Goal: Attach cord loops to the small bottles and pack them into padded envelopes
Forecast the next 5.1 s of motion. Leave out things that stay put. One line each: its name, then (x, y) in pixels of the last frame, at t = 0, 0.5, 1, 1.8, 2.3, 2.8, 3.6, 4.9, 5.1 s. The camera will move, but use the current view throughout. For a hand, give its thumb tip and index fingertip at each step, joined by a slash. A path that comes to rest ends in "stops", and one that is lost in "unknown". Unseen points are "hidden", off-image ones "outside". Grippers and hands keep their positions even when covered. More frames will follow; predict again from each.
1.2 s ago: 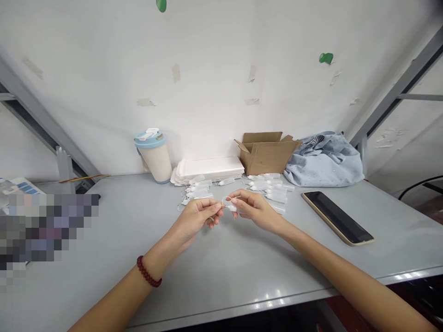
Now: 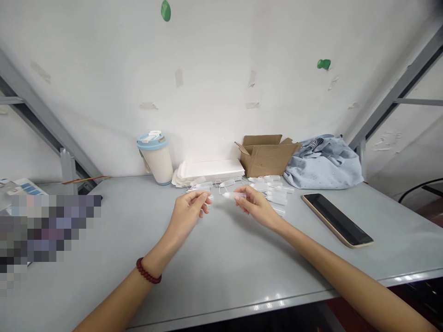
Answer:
small translucent bottle with white cap and cord: (233, 196) (234, 200) (232, 198) (225, 190) stops
small translucent bottle with white cap and cord: (278, 210) (278, 210) (278, 210) (274, 210) (250, 204) (242, 209) (238, 213) (240, 220) (239, 221)
left hand: (210, 194)/(213, 197) (208, 193)/(211, 196) (209, 194)/(212, 198) (211, 196)/(214, 200) (219, 203)/(220, 204) (226, 214)/(227, 218) (227, 209)/(226, 217) (232, 217)/(229, 226) (233, 217)/(230, 226)
right hand: (235, 197)/(234, 195) (237, 199)/(233, 195) (237, 201)/(233, 197) (269, 204)/(272, 205) (248, 208)/(244, 207) (240, 207)/(234, 205) (237, 208)/(234, 210) (237, 215)/(231, 213) (236, 216)/(231, 214)

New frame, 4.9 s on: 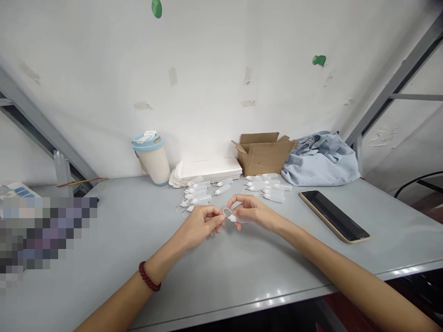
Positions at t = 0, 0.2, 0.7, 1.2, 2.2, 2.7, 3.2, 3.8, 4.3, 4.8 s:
small translucent bottle with white cap and cord: (237, 219) (236, 220) (232, 214) (227, 206) (226, 200) (233, 195) stops
small translucent bottle with white cap and cord: (275, 196) (275, 196) (275, 196) (275, 196) (275, 196) (275, 196) (273, 196) (244, 210) (240, 212) (239, 213)
left hand: (229, 216)/(226, 225) (230, 216)/(227, 225) (225, 210)/(221, 220) (220, 207)/(216, 216) (210, 200)/(213, 200) (210, 201)/(213, 201) (211, 201)/(213, 202) (221, 206)/(223, 204) (220, 204)/(220, 214) (223, 208)/(222, 219)
right hand: (234, 214)/(229, 212) (233, 215)/(228, 213) (228, 208)/(228, 211) (229, 207)/(229, 211) (234, 201)/(230, 198) (263, 185)/(264, 185) (273, 198)/(269, 196) (238, 204)/(232, 207) (234, 211)/(227, 215) (233, 211)/(227, 215)

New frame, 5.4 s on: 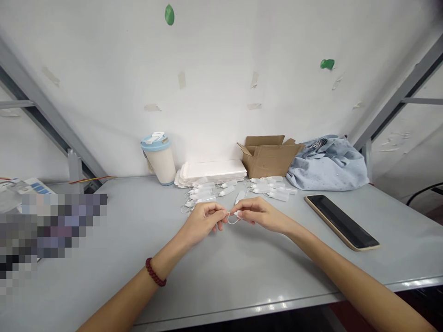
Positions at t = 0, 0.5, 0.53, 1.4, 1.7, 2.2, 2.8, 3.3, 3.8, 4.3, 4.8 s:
small translucent bottle with white cap and cord: (244, 215) (248, 219) (248, 219) (251, 224) (249, 225) (243, 217) (245, 203) (230, 200) stops
small translucent bottle with white cap and cord: (261, 190) (261, 190) (261, 190) (261, 190) (261, 190) (261, 190) hidden hidden (262, 192) (252, 193) (243, 204)
left hand: (228, 211)/(228, 221) (234, 222)/(234, 231) (234, 223)/(234, 231) (235, 232)/(235, 240) (237, 227)/(235, 238) (231, 216)/(228, 224) (220, 203)/(221, 205) (219, 202)/(220, 203) (208, 193)/(209, 194) (217, 201)/(219, 203) (228, 208)/(225, 218)
right hand: (239, 214)/(231, 218) (243, 222)/(238, 226) (244, 223)/(239, 227) (244, 236)/(238, 231) (240, 237)/(237, 229) (236, 218)/(237, 217) (248, 205)/(243, 203) (242, 200)/(236, 195) (258, 194)/(256, 192) (246, 192)/(245, 192) (237, 205)/(235, 204)

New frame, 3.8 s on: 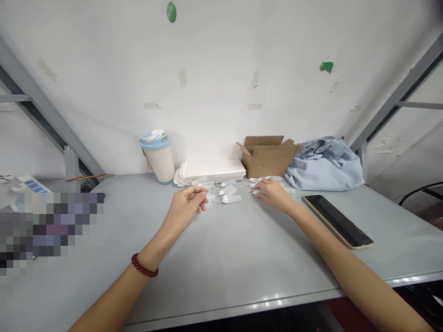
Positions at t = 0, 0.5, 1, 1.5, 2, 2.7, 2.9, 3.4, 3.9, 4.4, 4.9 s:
small translucent bottle with white cap and cord: (261, 192) (251, 192) (243, 202) (242, 208) (242, 210) (239, 214) (239, 211) (238, 211) (238, 210) (238, 192) (234, 191)
left hand: (208, 192)/(209, 193) (217, 199)/(218, 202) (228, 206)/(225, 217) (227, 205)/(227, 216) (228, 206)/(227, 219) (229, 213)/(227, 226) (229, 214)/(229, 222) (226, 209)/(224, 219) (225, 209)/(223, 217) (211, 191)/(211, 196) (209, 189)/(209, 192)
right hand: (256, 194)/(254, 191) (246, 191)/(244, 191) (236, 204)/(234, 203) (234, 209)/(232, 209) (233, 211)/(232, 212) (232, 216)/(231, 217) (232, 215)/(230, 213) (231, 215)/(229, 211) (231, 212)/(229, 209) (240, 194)/(237, 190) (245, 191)/(236, 187)

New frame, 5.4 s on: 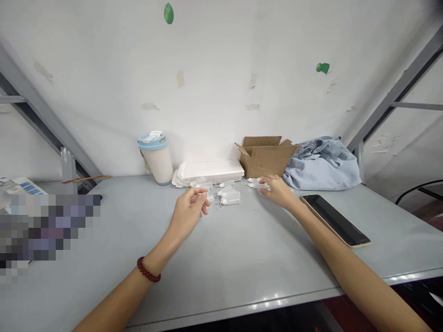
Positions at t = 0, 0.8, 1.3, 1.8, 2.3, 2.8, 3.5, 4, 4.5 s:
small translucent bottle with white cap and cord: (262, 186) (246, 191) (240, 203) (237, 208) (236, 209) (237, 208) (237, 208) (235, 209) (232, 215)
left hand: (208, 192)/(209, 193) (215, 200)/(215, 195) (222, 205)/(223, 210) (223, 204)/(222, 205) (223, 205)/(223, 205) (223, 206)/(222, 205) (223, 205)/(222, 204) (224, 208)/(223, 206) (225, 213)/(225, 211)
right hand: (260, 189)/(258, 186) (243, 190)/(236, 193) (237, 198)/(232, 202) (235, 203)/(230, 207) (235, 204)/(231, 207) (236, 202)/(232, 207) (236, 201)/(233, 207) (235, 204)/(232, 209) (230, 210)/(228, 214)

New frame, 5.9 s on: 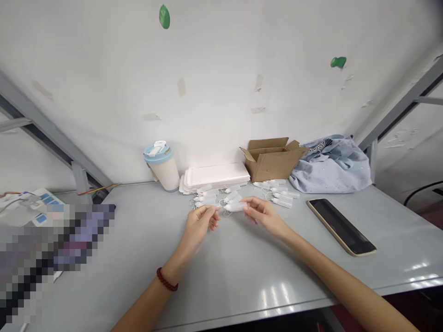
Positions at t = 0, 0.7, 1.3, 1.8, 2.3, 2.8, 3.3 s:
small translucent bottle with white cap and cord: (262, 184) (262, 186) (257, 190) (240, 212) (240, 213) stops
left hand: (216, 208)/(220, 213) (220, 215)/(224, 215) (222, 216)/(226, 216) (224, 216)/(225, 210) (227, 218)/(228, 219) (227, 218)/(226, 218) (225, 217)/(225, 216)
right hand: (244, 208)/(240, 206) (265, 192)/(257, 185) (257, 195)/(253, 189) (245, 204)/(241, 211) (242, 208)/(240, 213) (242, 211)/(240, 215) (242, 211)/(239, 215)

